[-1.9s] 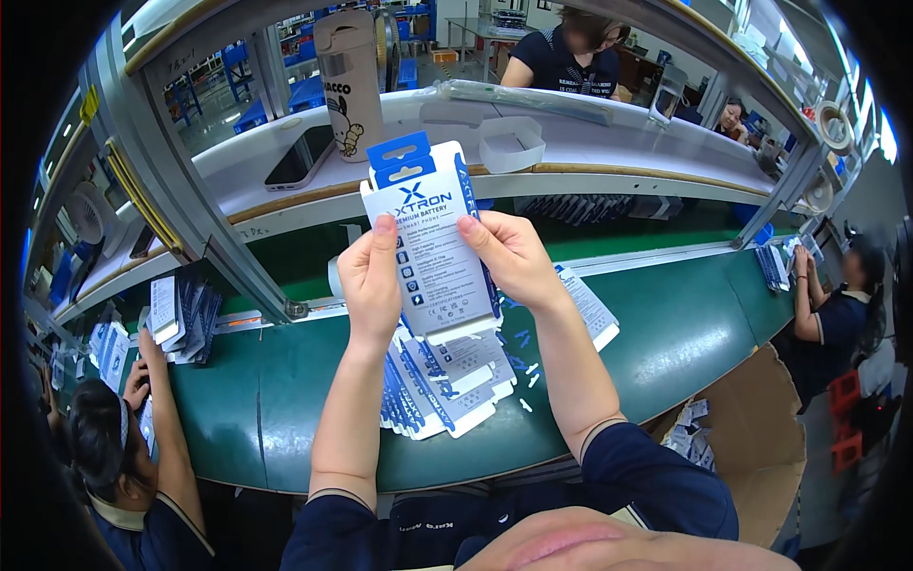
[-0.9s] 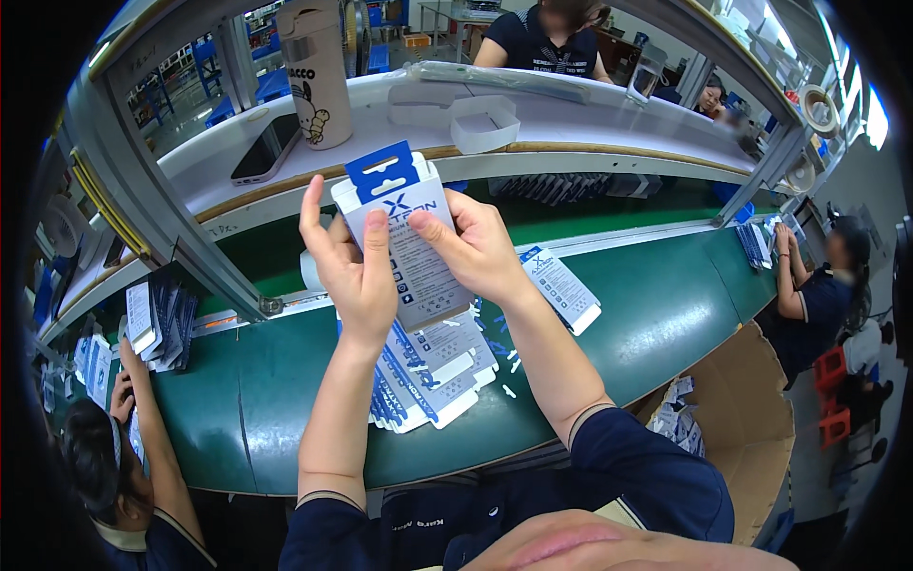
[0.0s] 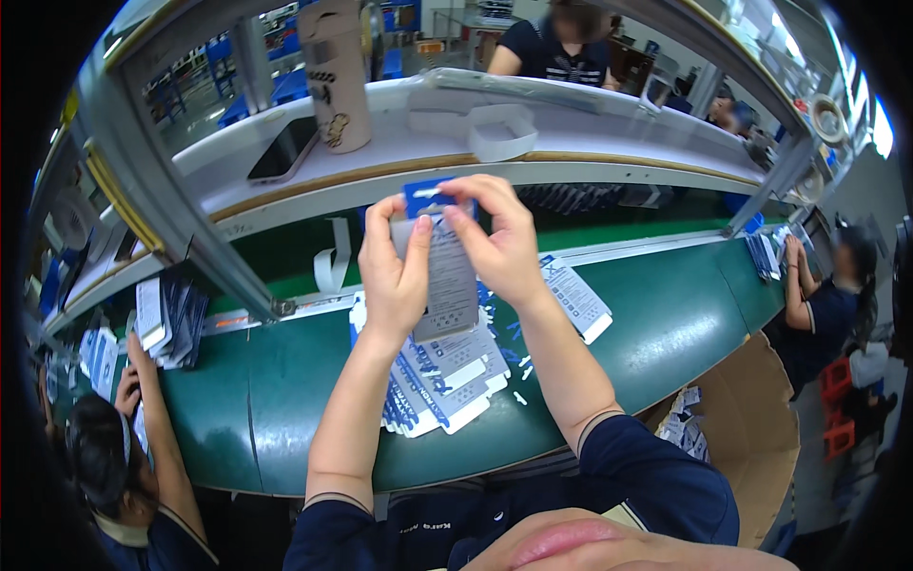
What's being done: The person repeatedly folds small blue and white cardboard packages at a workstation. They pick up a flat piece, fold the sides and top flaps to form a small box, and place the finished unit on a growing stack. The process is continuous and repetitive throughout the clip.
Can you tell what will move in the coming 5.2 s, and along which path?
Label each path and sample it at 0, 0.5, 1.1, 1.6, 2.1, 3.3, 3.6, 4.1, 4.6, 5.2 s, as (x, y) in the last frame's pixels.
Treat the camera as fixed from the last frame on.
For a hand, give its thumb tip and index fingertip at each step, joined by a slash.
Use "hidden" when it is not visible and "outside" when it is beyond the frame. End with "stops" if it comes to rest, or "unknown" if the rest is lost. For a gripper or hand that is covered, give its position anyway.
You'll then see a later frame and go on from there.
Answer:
blue and white battery carton: (442, 261) (446, 262) (442, 241) (453, 261) (453, 261) (454, 258) (460, 260) (451, 254) (461, 283) (460, 279)
left hand: (425, 219)/(411, 201) (424, 223)/(411, 232) (420, 220)/(404, 209) (418, 222)/(411, 210) (424, 222)/(411, 209) (427, 223)/(412, 214) (427, 225)/(413, 212) (429, 225)/(417, 209) (428, 229)/(418, 221) (430, 228)/(418, 222)
right hand: (450, 213)/(448, 187) (446, 220)/(436, 196) (447, 218)/(435, 205) (452, 219)/(441, 206) (450, 217)/(439, 204) (453, 217)/(440, 207) (455, 221)/(447, 211) (451, 220)/(440, 214) (449, 225)/(438, 220) (443, 227)/(438, 223)

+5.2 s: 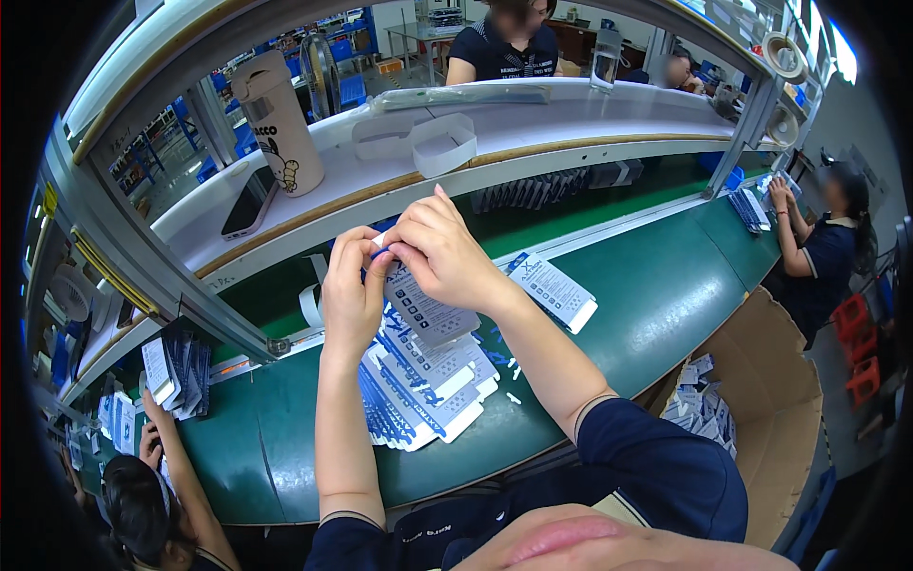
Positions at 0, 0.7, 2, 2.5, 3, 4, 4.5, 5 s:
blue and white battery carton: (427, 295) (415, 277) (412, 305) (409, 282) (384, 270) (393, 291) (398, 299) (401, 309)
left hand: (389, 253)/(378, 249) (384, 259)/(378, 258) (388, 272)/(382, 281) (390, 262)/(384, 263) (369, 248)/(328, 218) (354, 249)/(354, 235) (344, 253)/(349, 246) (349, 258)/(350, 262)
right hand: (400, 250)/(395, 246) (404, 252)/(402, 244) (396, 275)/(394, 277) (398, 257)/(401, 258) (412, 238)/(406, 173) (421, 212)/(409, 216) (410, 221)/(402, 225) (410, 230)/(414, 235)

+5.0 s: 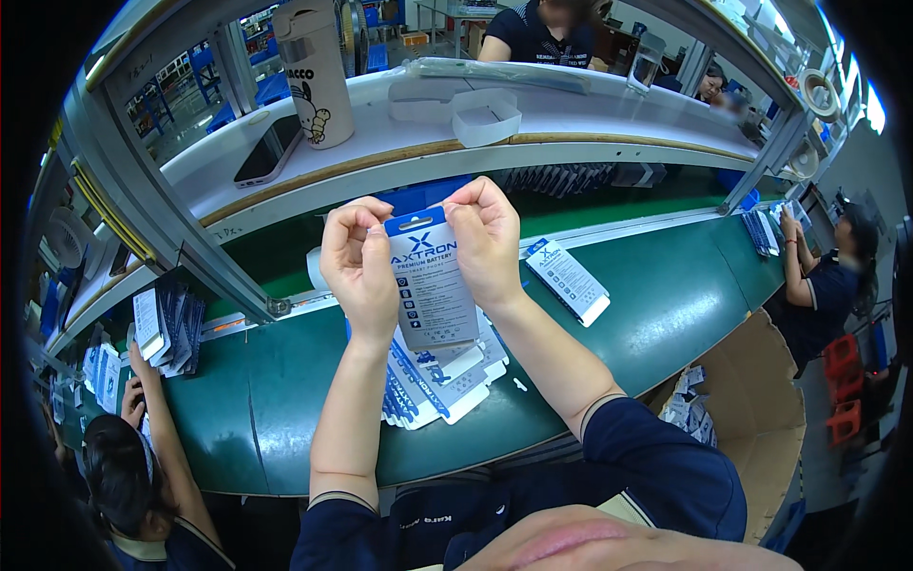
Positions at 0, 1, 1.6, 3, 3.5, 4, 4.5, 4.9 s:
blue and white battery carton: (431, 280) (411, 224) (560, 281) (567, 278) (588, 299) stops
blue and white battery carton: (455, 360) (455, 360) (455, 360) (455, 360) (455, 360) (451, 339) (345, 316) (456, 238)
left hand: (376, 220)/(377, 224) (379, 202)/(375, 197) (283, 213)/(290, 197) (144, 335)/(140, 329) unknown
right hand: (445, 199)/(448, 205) (427, 269)/(416, 181) (557, 297)/(568, 248) (549, 295)/(564, 251) (497, 286)/(509, 258) (452, 321)/(467, 290) (448, 231)/(437, 208) (488, 216)/(437, 191)

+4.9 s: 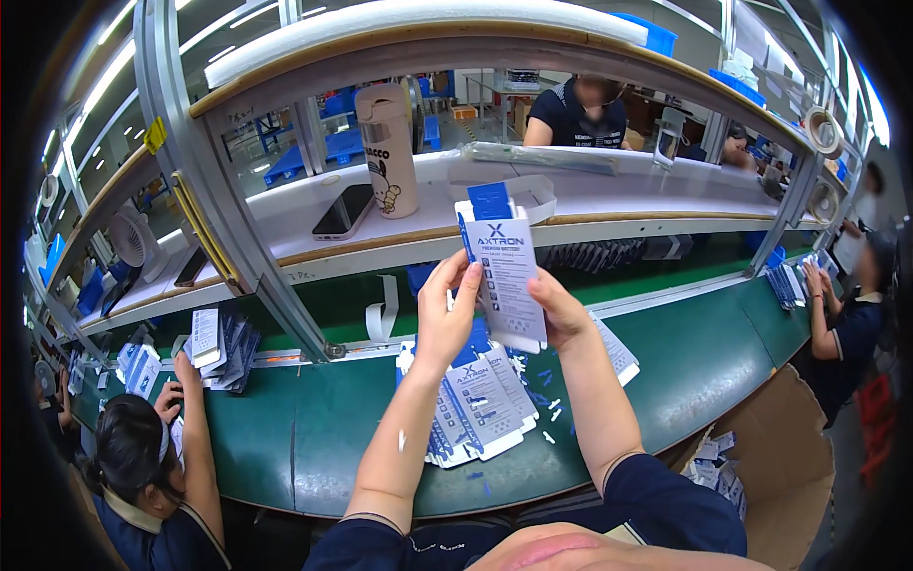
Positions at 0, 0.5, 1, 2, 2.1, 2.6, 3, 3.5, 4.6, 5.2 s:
blue and white battery carton: (504, 268) (527, 259) (511, 275) (531, 280) (531, 280) (528, 283) (527, 283) (523, 284) (538, 278) (525, 281)
left hand: (478, 269)/(472, 249) (481, 299)/(464, 267) (461, 275)/(470, 261) (481, 294)/(483, 274) (481, 294)/(483, 275) (480, 300)/(485, 279) (479, 301)/(485, 279) (478, 305)/(486, 288) (481, 291)/(484, 283) (467, 283)/(473, 269)
right hand: (528, 283)/(488, 261) (535, 279)/(525, 247) (529, 307)/(520, 246) (551, 302)/(528, 251) (551, 302)/(528, 251) (549, 304)/(524, 256) (550, 304)/(523, 257) (547, 306)/(520, 256) (556, 301)/(534, 250) (545, 306)/(517, 254)

